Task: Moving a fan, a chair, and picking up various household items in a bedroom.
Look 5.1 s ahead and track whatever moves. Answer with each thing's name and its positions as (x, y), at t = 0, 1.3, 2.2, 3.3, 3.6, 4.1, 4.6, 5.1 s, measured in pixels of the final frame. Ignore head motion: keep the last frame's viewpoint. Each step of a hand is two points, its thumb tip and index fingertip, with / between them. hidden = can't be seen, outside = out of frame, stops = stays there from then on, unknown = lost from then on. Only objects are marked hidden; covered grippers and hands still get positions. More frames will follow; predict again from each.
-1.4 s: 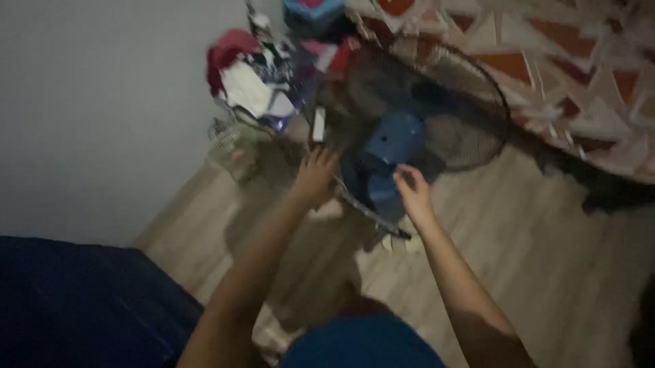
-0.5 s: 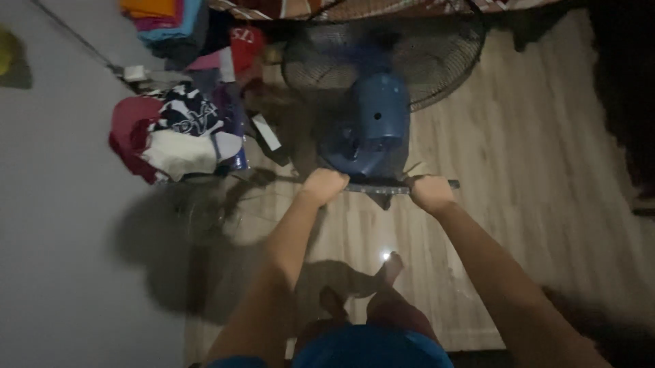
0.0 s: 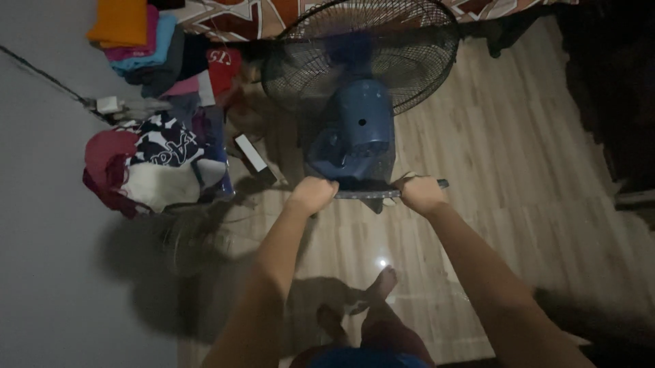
blue electric fan with black grille: (360, 90) (360, 90) (360, 90) (385, 37) (396, 25) (415, 12) (404, 3) outside
dark gray plastic chair: (360, 182) (372, 152) (389, 147) (368, 158) (373, 156) (376, 149) (380, 142) (381, 153)
left hand: (330, 190)/(327, 190) (347, 166)/(341, 155) (395, 157)/(388, 141) (381, 41)/(374, 35) (382, 20)/(385, 20) (395, 12)/(403, 14) (389, 4)/(393, 4) outside
right hand: (404, 191)/(395, 187) (426, 158)/(427, 160) (440, 153)/(442, 154) (426, 147)/(431, 150) (446, 146)/(431, 146) (455, 137)/(462, 137) (468, 124)/(474, 121) (436, 12)/(430, 4)

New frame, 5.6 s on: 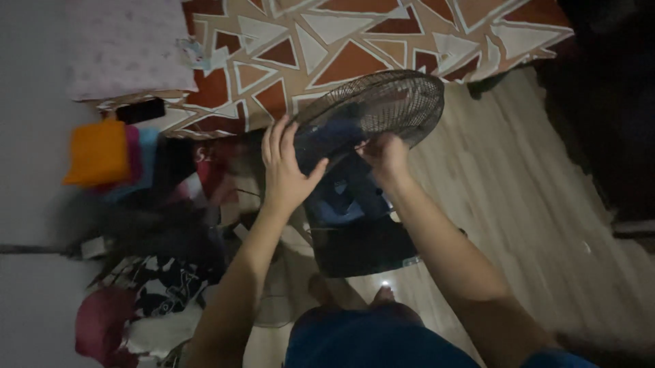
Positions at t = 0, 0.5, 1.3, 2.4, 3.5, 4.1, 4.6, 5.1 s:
blue electric fan with black grille: (353, 138) (380, 129) (504, 76) (502, 96) (541, 101) (541, 118) (443, 129) (443, 129)
dark gray plastic chair: (358, 237) (358, 237) (358, 237) (358, 237) (358, 237) (358, 237) (358, 237) (351, 191)
left hand: (324, 159)/(294, 123) (344, 163)/(332, 113) (489, 107)/(513, 46) (475, 95)/(486, 68) (523, 87)/(526, 83) (471, 126)/(486, 104) (393, 166)/(389, 148) (371, 217)/(363, 202)
right hand: (384, 138)/(374, 138) (422, 120)/(407, 122) (595, 61)/(588, 58) (549, 76)/(548, 60) (598, 87)/(600, 73) (569, 123)/(558, 121) (487, 162)/(483, 163) (398, 205)/(402, 199)

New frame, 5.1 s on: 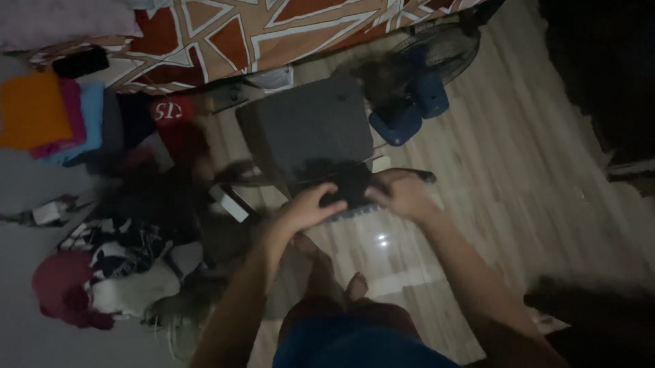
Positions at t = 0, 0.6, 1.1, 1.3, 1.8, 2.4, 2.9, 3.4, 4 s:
dark gray plastic chair: (325, 164) (319, 168) (311, 189) (324, 192) (337, 187) (333, 207) (375, 253) (382, 281) (407, 283)
left hand: (343, 204)/(334, 187) (279, 204)/(290, 188) (300, 229)/(304, 211) (327, 240)/(330, 229) (339, 217)/(331, 211) (339, 256)/(329, 239) (431, 311)/(436, 291) (489, 337)/(481, 307) (505, 291)/(509, 287)
right hand: (370, 189)/(375, 181) (358, 189)/(353, 182) (382, 181)/(377, 174) (410, 208)/(425, 203) (381, 171)/(424, 164) (360, 186)/(389, 151) (439, 279)/(476, 253) (447, 356)/(476, 330) (478, 349)/(509, 324)

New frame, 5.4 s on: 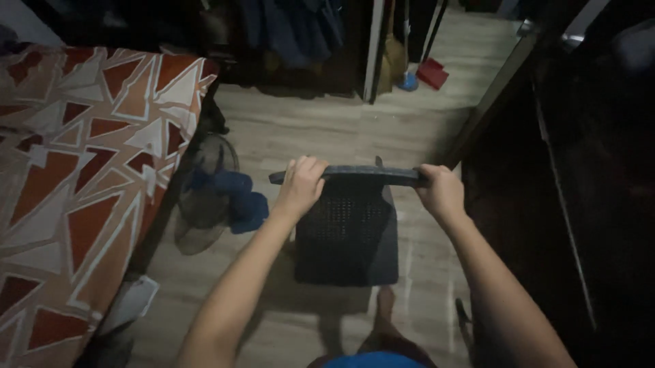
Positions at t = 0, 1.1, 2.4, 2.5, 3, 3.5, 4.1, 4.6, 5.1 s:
dark gray plastic chair: (346, 215) (349, 117) (291, 1) outside (274, 22) (269, 26) (272, 14) stops
left hand: (322, 179)/(326, 163) (334, 113)/(324, 102) (266, 20)/(254, 24) (256, 14)/(244, 16) (234, 17)/(232, 15) (235, 30)/(221, 17) (373, 43)/(368, 22) (436, 32)/(440, 11) (482, 8)/outside
right hand: (411, 179)/(416, 169) (431, 107)/(423, 97) outside (315, 3)/outside outside outside outside/(406, 4) (485, 9)/(472, 14) outside

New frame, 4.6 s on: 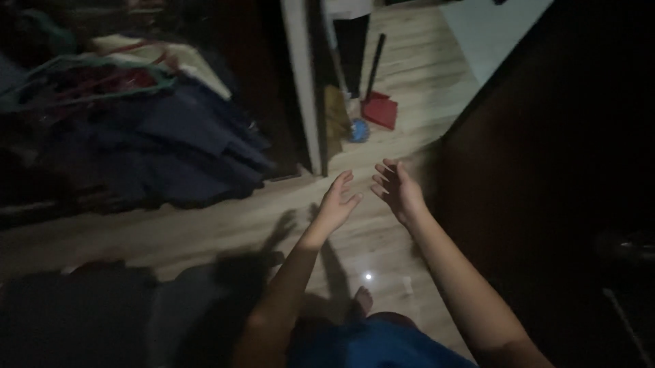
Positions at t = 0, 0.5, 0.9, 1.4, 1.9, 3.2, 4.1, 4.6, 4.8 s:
straw broom with wooden handle: (334, 112) (334, 112) (334, 112) (334, 112) (352, 125) (344, 87) (370, 111) (386, 145) (417, 153)
red dustpan with long black handle: (379, 109) (379, 109) (379, 109) (379, 109) (379, 109) (396, 53) (425, 62) (475, 60) (516, 67)
left hand: (360, 197)/(349, 171) (378, 138)/(368, 118) (395, 105)/(387, 92) (387, 52)/(371, 48) (362, 46)/(343, 38) outside outside outside outside
right hand: (401, 163)/(384, 162) (423, 99)/(407, 100) (437, 60)/(422, 63) (426, 11)/(414, 22) (420, 6)/(409, 17) (404, 33)/(384, 33) (413, 33)/(403, 34) (453, 17)/(430, 16) (480, 19)/(455, 21)

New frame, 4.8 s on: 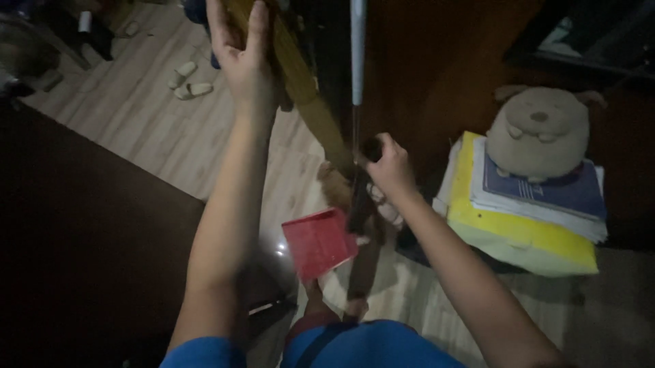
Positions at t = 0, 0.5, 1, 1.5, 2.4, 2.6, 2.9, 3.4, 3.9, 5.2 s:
straw broom with wooden handle: (312, 112) (252, 129) (226, 148) (199, 149) (119, 161) (102, 154) (107, 156) (101, 154) (84, 138) outside
red dustpan with long black handle: (320, 243) (281, 228) (284, 188) (257, 156) (192, 124) (177, 128) (182, 145) (199, 170) stops
left hand: (260, 20)/outside (190, 77)/(145, 30) (163, 99)/(127, 69) (119, 84)/(86, 68) (37, 76)/(16, 65) (26, 74)/(11, 59) (19, 70)/(7, 51) (2, 52)/outside outside outside
right hand: (354, 152)/(373, 136) (287, 142)/(303, 134) (249, 97)/(267, 91) (185, 40)/(199, 31) (127, 44)/(134, 37) (121, 52)/(131, 49) (119, 77)/(129, 78) (115, 85)/(126, 87) outside outside

